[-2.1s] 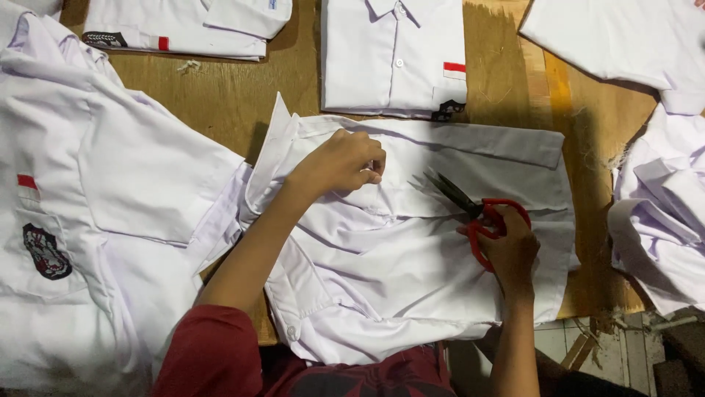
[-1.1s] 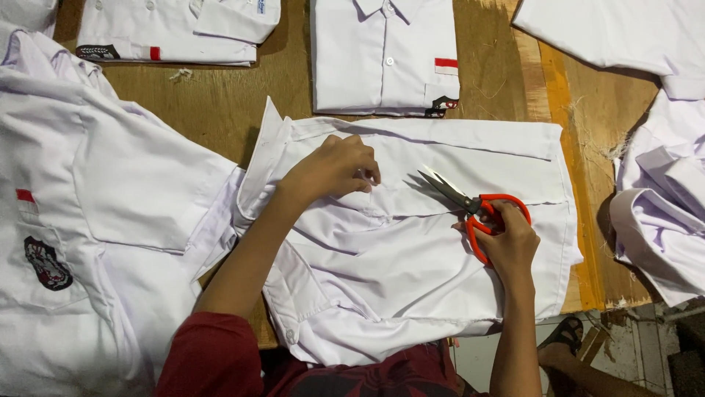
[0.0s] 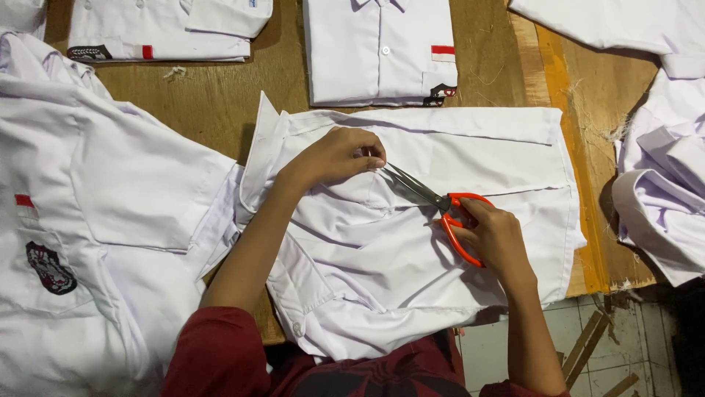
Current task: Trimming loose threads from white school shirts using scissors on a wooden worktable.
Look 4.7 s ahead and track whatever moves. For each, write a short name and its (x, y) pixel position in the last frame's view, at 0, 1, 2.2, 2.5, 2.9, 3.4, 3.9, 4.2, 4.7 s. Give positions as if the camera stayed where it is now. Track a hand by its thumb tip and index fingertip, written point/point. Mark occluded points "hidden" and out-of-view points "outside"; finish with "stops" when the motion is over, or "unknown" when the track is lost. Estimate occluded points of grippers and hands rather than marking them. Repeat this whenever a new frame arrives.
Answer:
red-handled scissors: (443, 203) (421, 211) (439, 206) (436, 207) (436, 212) (456, 208) (448, 213) (444, 212) (437, 203)
left hand: (384, 167)/(381, 163) (385, 164)/(386, 164) (319, 74)/(318, 73) (304, 113)/(344, 90) (365, 171)/(363, 167) (366, 175)/(368, 169) (365, 157)/(361, 158) (363, 123)/(371, 117) (279, 118)/(326, 51)
right hand: (441, 230)/(458, 203) (413, 237)/(433, 212) (431, 222)/(444, 209) (428, 221)/(454, 233) (430, 231)/(450, 211) (441, 247)/(469, 208) (439, 236)/(464, 209) (438, 236)/(461, 209) (432, 229)/(453, 205)

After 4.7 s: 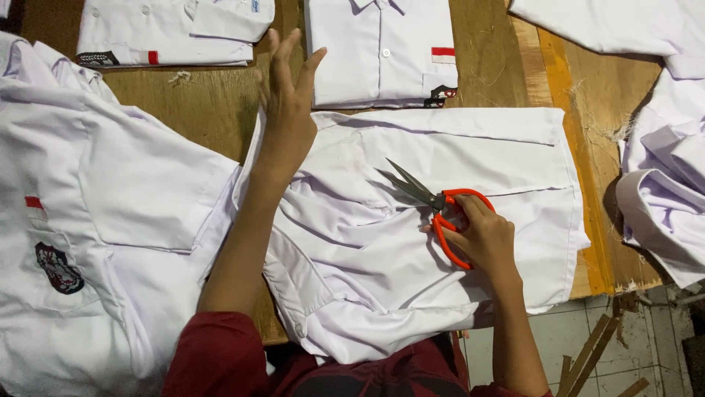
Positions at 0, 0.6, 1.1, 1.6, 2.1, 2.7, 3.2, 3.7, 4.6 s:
red-handled scissors: (437, 203) (454, 214) (455, 214) (455, 214) (457, 217) (427, 216) (418, 221) (423, 175) (442, 167)
left hand: (279, 119)/(325, 53) (333, 118)/(335, 112) (363, 143)/(360, 139) (349, 124)/(356, 120) (359, 147)/(359, 147) (344, 129)/(357, 111) (350, 130)/(357, 113) (362, 141)/(356, 141) (365, 135)/(364, 130)
right hand: (433, 229)/(454, 204) (445, 240)/(468, 213) (448, 240)/(468, 215) (447, 239)/(469, 215) (452, 243)/(471, 218) (425, 237)/(438, 201) (423, 251)/(430, 210) (425, 202)/(440, 167) (437, 192)/(461, 164)

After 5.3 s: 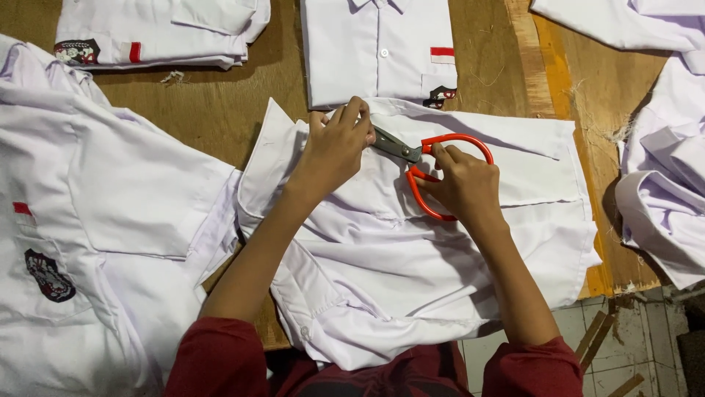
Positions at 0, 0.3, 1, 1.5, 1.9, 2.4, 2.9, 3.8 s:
red-handled scissors: (413, 156) (411, 155) (411, 174) (395, 173) (395, 172) (431, 155) (434, 157) (428, 176)
left hand: (367, 136)/(364, 129) (364, 134)/(363, 132) (349, 121)/(349, 130) (351, 125)/(350, 135) (348, 119)/(345, 128) (315, 105)/(323, 80) (366, 151)/(361, 150) (353, 142)/(356, 134)
right hand: (414, 181)/(433, 151) (412, 180)/(430, 150) (410, 199)/(426, 170) (395, 197)/(409, 168) (397, 197)/(408, 169) (420, 173)/(443, 174) (429, 175)/(447, 158) (428, 200)/(442, 171)

